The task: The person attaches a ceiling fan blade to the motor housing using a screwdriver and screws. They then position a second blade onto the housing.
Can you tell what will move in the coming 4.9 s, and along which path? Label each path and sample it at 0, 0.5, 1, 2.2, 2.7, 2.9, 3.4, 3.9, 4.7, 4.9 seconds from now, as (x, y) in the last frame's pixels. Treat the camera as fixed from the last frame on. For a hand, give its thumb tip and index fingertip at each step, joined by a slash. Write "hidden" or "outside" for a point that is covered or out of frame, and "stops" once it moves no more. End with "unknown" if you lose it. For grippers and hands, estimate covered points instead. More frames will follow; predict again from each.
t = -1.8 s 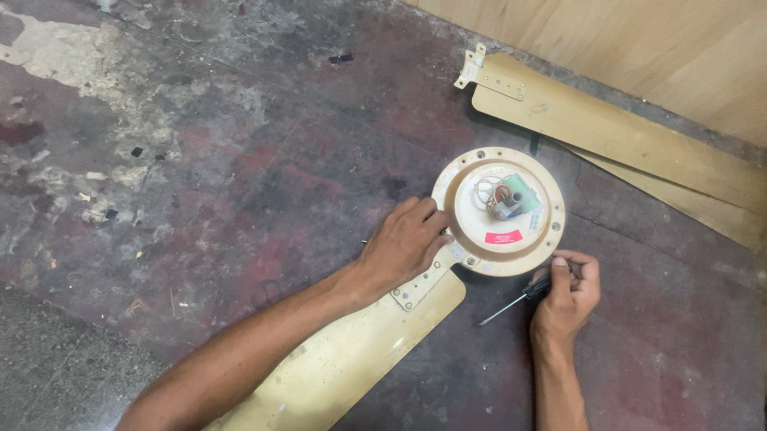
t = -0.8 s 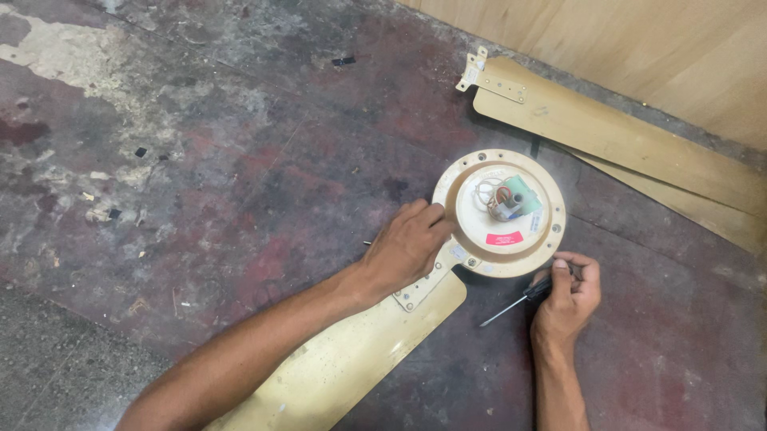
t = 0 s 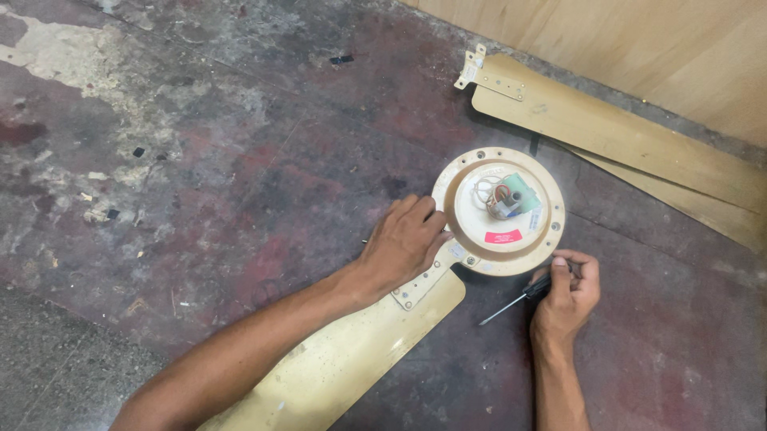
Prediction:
black-handled screwdriver: (523, 296) (522, 296) (530, 319) hidden hidden hidden (521, 267) (521, 265) (500, 233) (493, 231)
left hand: (445, 237)/(443, 224) (444, 239)/(445, 220) (428, 250)/(451, 232) (427, 248)/(449, 232) (428, 250)/(451, 234) (435, 243)/(452, 229) (432, 248)/(456, 230) (445, 237)/(443, 228) stops
right hand: (559, 258)/(558, 253) (559, 258)/(557, 253) (587, 286)/(575, 273) outside/(650, 421) (663, 424)/(636, 415) (665, 421)/(638, 415) (566, 252)/(556, 248) (565, 248)/(559, 240) (540, 227)/(535, 215) (527, 220)/(518, 208)

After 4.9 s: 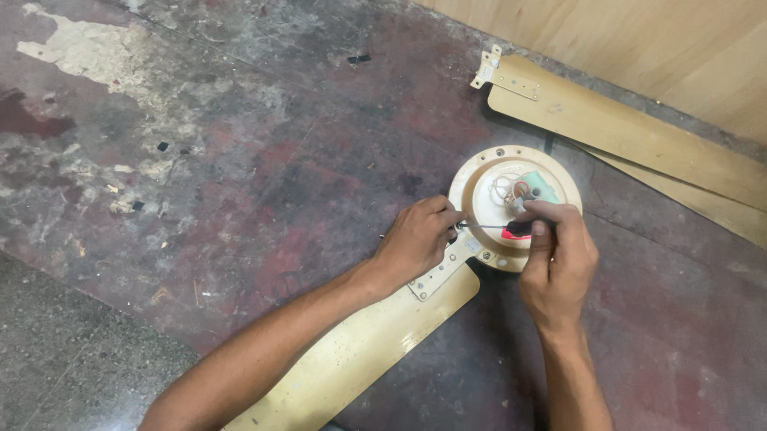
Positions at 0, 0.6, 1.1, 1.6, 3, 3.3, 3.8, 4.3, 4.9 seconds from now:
black-handled screwdriver: (506, 227) (465, 218) (457, 222) hidden hidden hidden (457, 206) (479, 200) (473, 218)
cream fan blade: (344, 353) (344, 353) (344, 353) (315, 349) (255, 343) (252, 342) (257, 340) stops
left hand: (450, 233)/(463, 217) (450, 233)/(458, 220) (454, 235)/(459, 210) (461, 215)/(458, 211) (448, 199)/(445, 210) (456, 209)/(461, 207) (449, 254)/(433, 218) stops
right hand: (539, 217)/(531, 205) (471, 204)/(472, 197) (451, 205)/(475, 209) (455, 198)/(477, 203) (436, 188)/(474, 194) (463, 214)/(466, 197) (466, 203)/(471, 196) (490, 177)/(519, 188) (446, 188)/(483, 209)

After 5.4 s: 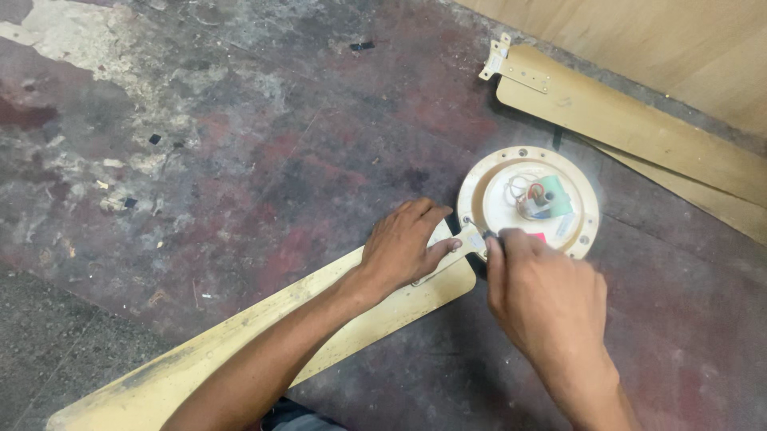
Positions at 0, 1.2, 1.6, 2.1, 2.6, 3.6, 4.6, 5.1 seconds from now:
black-handled screwdriver: (482, 236) (463, 251) (463, 253) (466, 251) (452, 251) (438, 257) (442, 266) (443, 262)
cream fan blade: (270, 342) (274, 347) (359, 359) (369, 366) (367, 365) (368, 354) stops
small metal screw: (466, 220) (469, 225) (473, 227) (478, 231) stops
left hand: (458, 246)/(446, 211) (445, 238)/(448, 219) (437, 240)/(453, 222) (437, 225)/(452, 218) (422, 208)/(447, 217) (386, 291)/(407, 279) (393, 297)/(406, 283) (392, 298)/(406, 283)
right hand: (492, 247)/(511, 257) (438, 293)/(461, 263) (425, 292)/(454, 266) (428, 284)/(455, 263) (413, 264)/(429, 259) (427, 289)/(420, 263) (438, 306)/(426, 268) (429, 299)/(415, 268)

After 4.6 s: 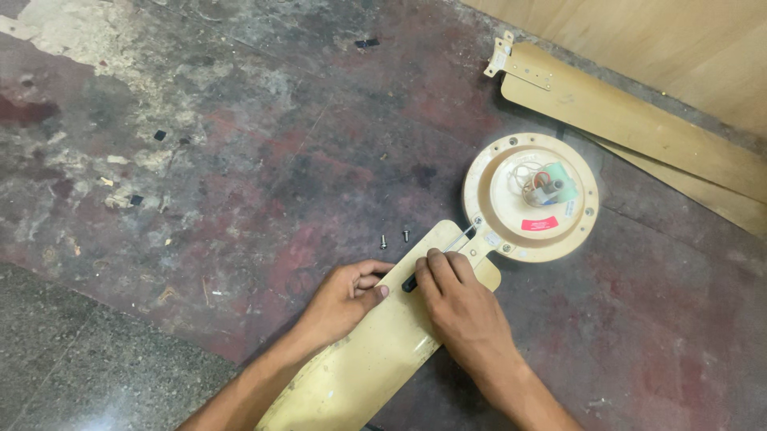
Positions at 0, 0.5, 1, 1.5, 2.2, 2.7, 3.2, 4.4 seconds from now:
black-handled screwdriver: (439, 256) (440, 253) (432, 237) (429, 221) (512, 197) (544, 199) (542, 212) (495, 249)
cream fan blade: (368, 345) (368, 345) (368, 347) (369, 346) (376, 336) (378, 339) (381, 341) (385, 338)
right hand: (435, 296)/(423, 259) (426, 290)/(413, 258) (409, 260)/(404, 234) (408, 233)/(404, 214) (509, 186)/(528, 161) (558, 196)/(573, 175) (556, 215)/(570, 201) (512, 292)/(517, 264)

